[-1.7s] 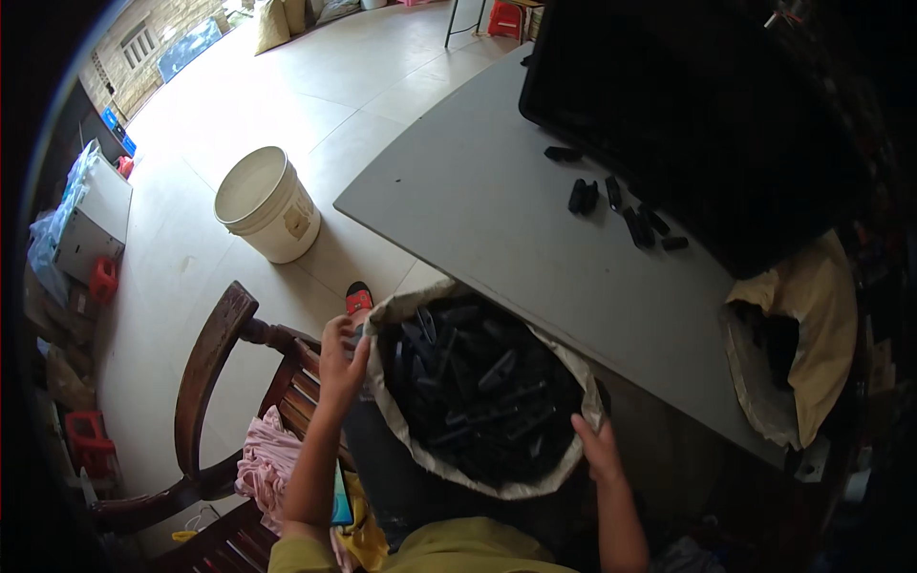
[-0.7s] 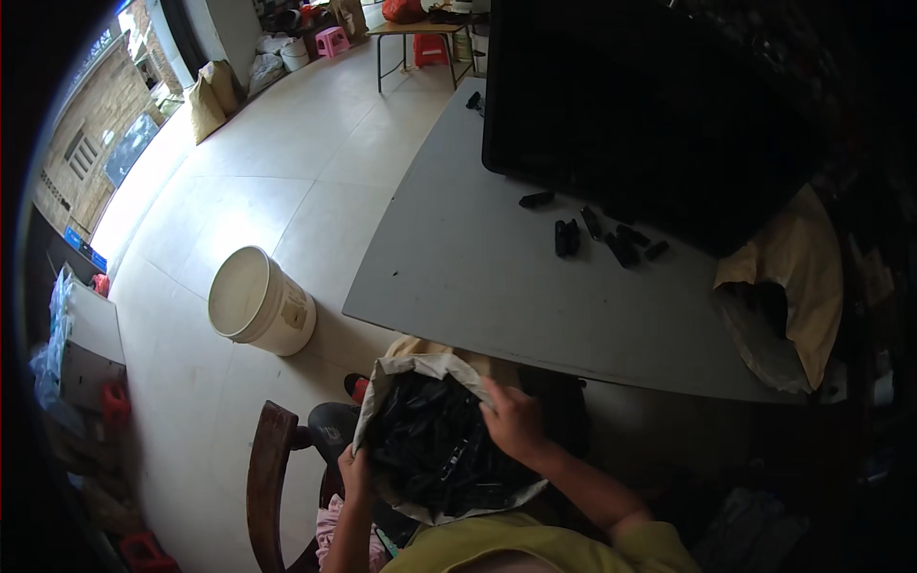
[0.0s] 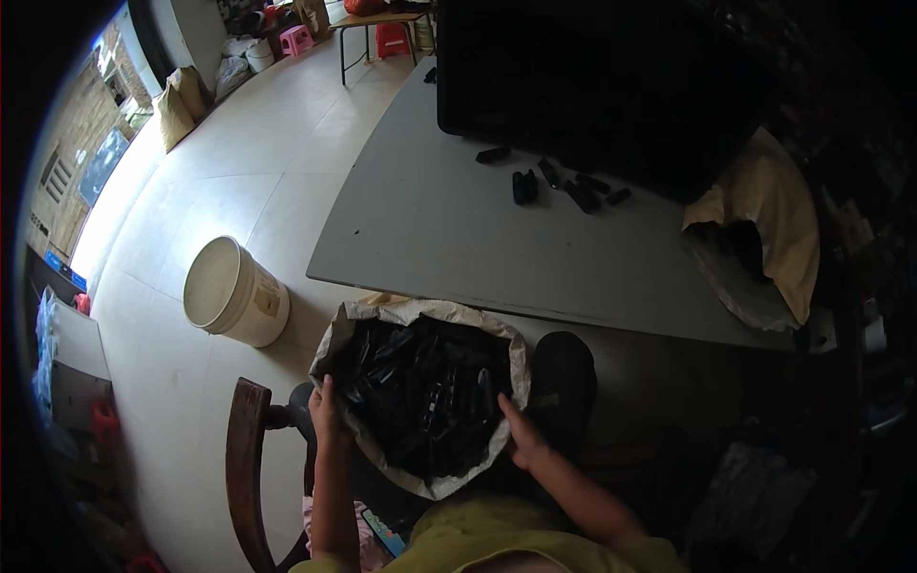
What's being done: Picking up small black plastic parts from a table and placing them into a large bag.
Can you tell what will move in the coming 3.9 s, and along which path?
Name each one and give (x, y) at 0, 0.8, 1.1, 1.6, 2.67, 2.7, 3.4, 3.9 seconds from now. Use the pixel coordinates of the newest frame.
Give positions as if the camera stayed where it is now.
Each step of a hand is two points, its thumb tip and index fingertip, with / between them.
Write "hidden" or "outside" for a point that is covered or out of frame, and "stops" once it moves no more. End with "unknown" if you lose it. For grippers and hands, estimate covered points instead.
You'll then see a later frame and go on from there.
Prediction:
large brown paper sack of black plastic parts: (423, 390) (397, 351) (385, 351) (341, 346) (332, 336) (331, 335) (325, 320) (321, 325)
left hand: (325, 377)/(334, 371) (294, 285)/(300, 289) (293, 275)/(298, 281) (282, 246)/(281, 252) (268, 329)/(270, 317) (267, 325)/(269, 314) (257, 283)/(260, 276) (263, 314)/(254, 308)
right hand: (499, 396)/(485, 399) (468, 343)/(442, 345) (455, 356)/(432, 356) (368, 417)/(364, 397) (397, 358)/(388, 340) (399, 356)/(390, 339) unknown

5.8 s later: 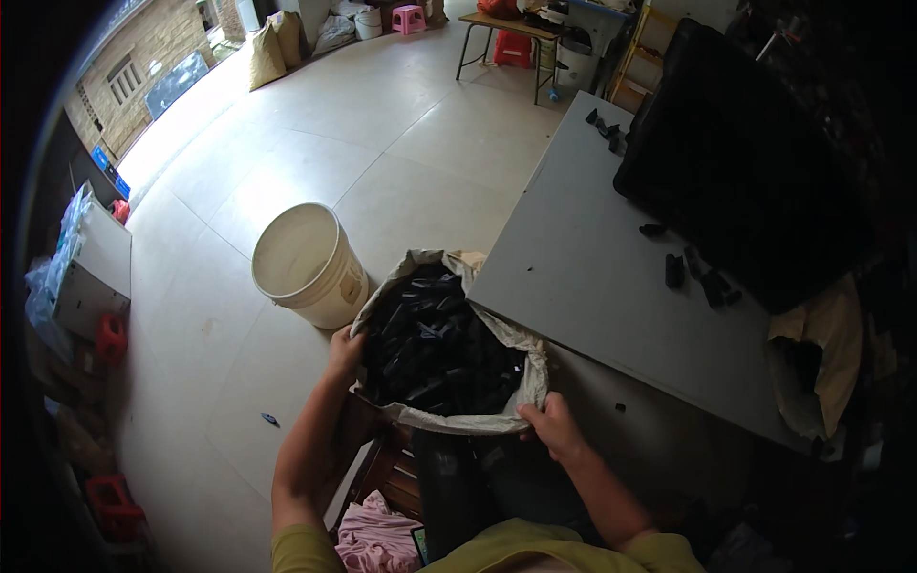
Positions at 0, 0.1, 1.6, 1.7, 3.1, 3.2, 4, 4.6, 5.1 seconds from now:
large brown paper sack of black plastic parts: (441, 344) (435, 346) (389, 280) (385, 286) (286, 375) (284, 377) (267, 387) (287, 416) (275, 390)
left hand: (367, 328)/(370, 329) (359, 332)/(362, 332) (313, 285)/(318, 287) (311, 299)/(315, 298) (265, 475)/(258, 467) (264, 473)/(261, 465) (195, 470)/(201, 464) (294, 532)/(302, 551) (246, 389)/(235, 382)
right hand: (517, 403)/(516, 411) (509, 403)/(510, 412) (398, 304)/(386, 303) (383, 306)/(379, 305) (317, 352)/(284, 342) (321, 356)/(286, 345) (261, 451)/(269, 445) (341, 471)/(337, 463) (537, 315)/(540, 292)

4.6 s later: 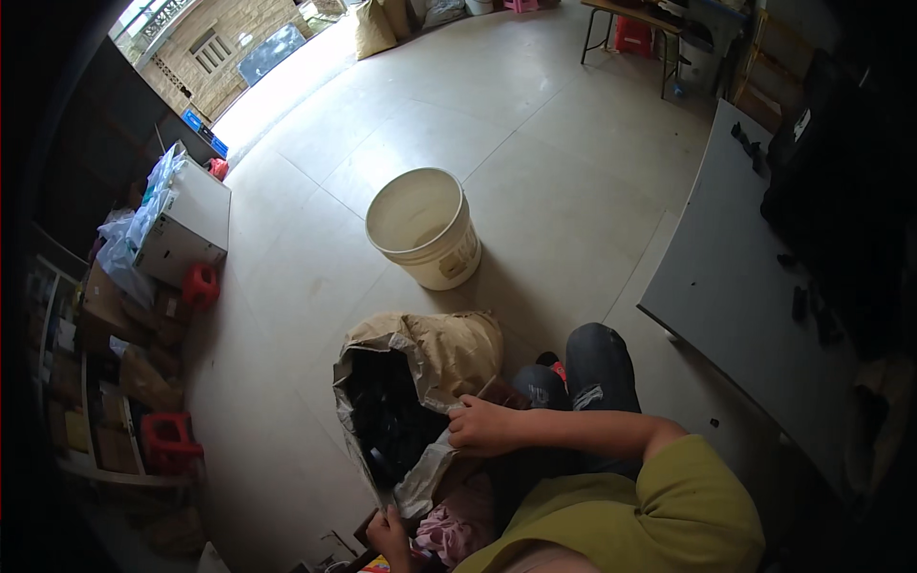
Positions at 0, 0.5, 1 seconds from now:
large brown paper sack of black plastic parts: (413, 394) (439, 379) (578, 339)
left hand: (388, 506)/(390, 524) (386, 369)/(376, 361) (430, 238)/(419, 217)
right hand: (464, 455)/(462, 447) (681, 327)/(687, 306) (690, 336)/(705, 313)

